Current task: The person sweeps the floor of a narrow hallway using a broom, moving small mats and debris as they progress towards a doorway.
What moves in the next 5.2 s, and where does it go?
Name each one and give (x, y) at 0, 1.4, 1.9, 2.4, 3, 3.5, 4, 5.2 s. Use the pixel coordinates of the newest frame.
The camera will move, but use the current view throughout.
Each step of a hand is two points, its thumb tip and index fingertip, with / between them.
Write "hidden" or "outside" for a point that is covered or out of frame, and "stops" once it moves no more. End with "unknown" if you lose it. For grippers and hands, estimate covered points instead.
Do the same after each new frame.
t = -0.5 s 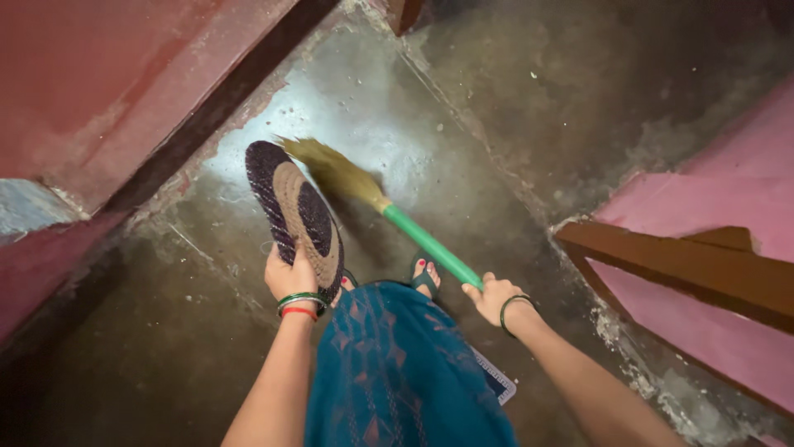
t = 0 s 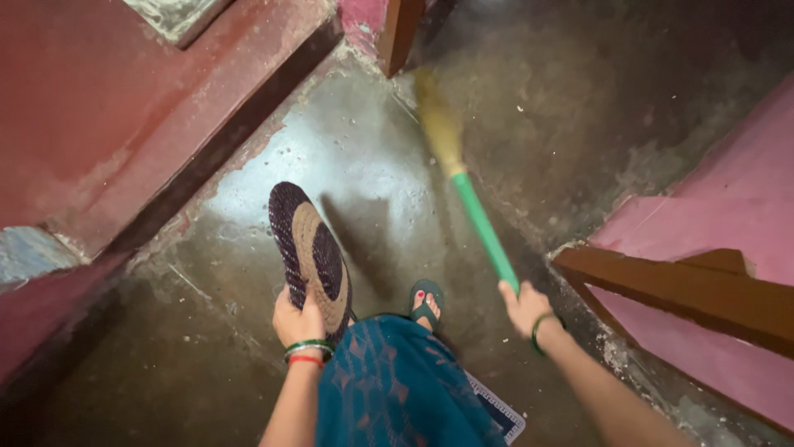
grass broom with green handle: (462, 184) (422, 178) (462, 210) (514, 154) (592, 148) (528, 109) (495, 29) (604, 128)
oval navy and cream braided mat: (316, 258) (328, 195) (332, 135) stops
left hand: (310, 284)/(300, 280) (297, 183)/(301, 183) (272, 245)/(257, 252) (443, 144)/(429, 138) (496, 153)/(484, 148) (478, 133)/(473, 135) (458, 67)/(452, 74) (503, 132)/(493, 136)
right hand: (500, 286)/(519, 299) (441, 261)/(447, 284) (494, 308)/(509, 324) (545, 261)/(556, 277) (588, 241)/(587, 265) (529, 195)/(526, 222) (496, 103)/(499, 133) (572, 214)/(565, 241)

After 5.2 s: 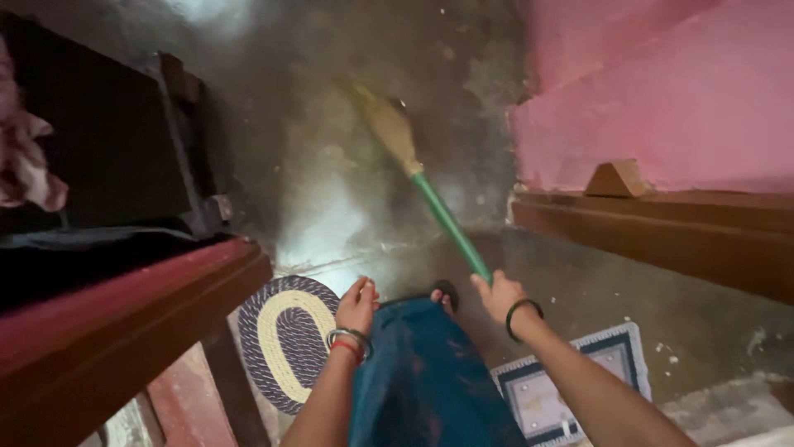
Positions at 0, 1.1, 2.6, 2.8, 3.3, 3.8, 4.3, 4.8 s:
grass broom with green handle: (422, 183) (443, 280) (433, 172) (447, 152) (404, 212) (428, 122) (447, 128) (517, 112)
left hand: (369, 284)/(369, 279) (406, 276)/(402, 273) (337, 269)/(330, 269) (338, 261)/(335, 263) (353, 247)/(351, 262) (342, 228)/(348, 243) (359, 206)/(369, 222) (396, 184)/(394, 205)
right hand: (475, 283)/(495, 289) (514, 381)/(527, 386) (428, 233)/(410, 256) (441, 242)/(419, 263) (390, 280)/(371, 306) (425, 208)/(407, 232) (432, 188)/(418, 212) (491, 179)/(472, 203)

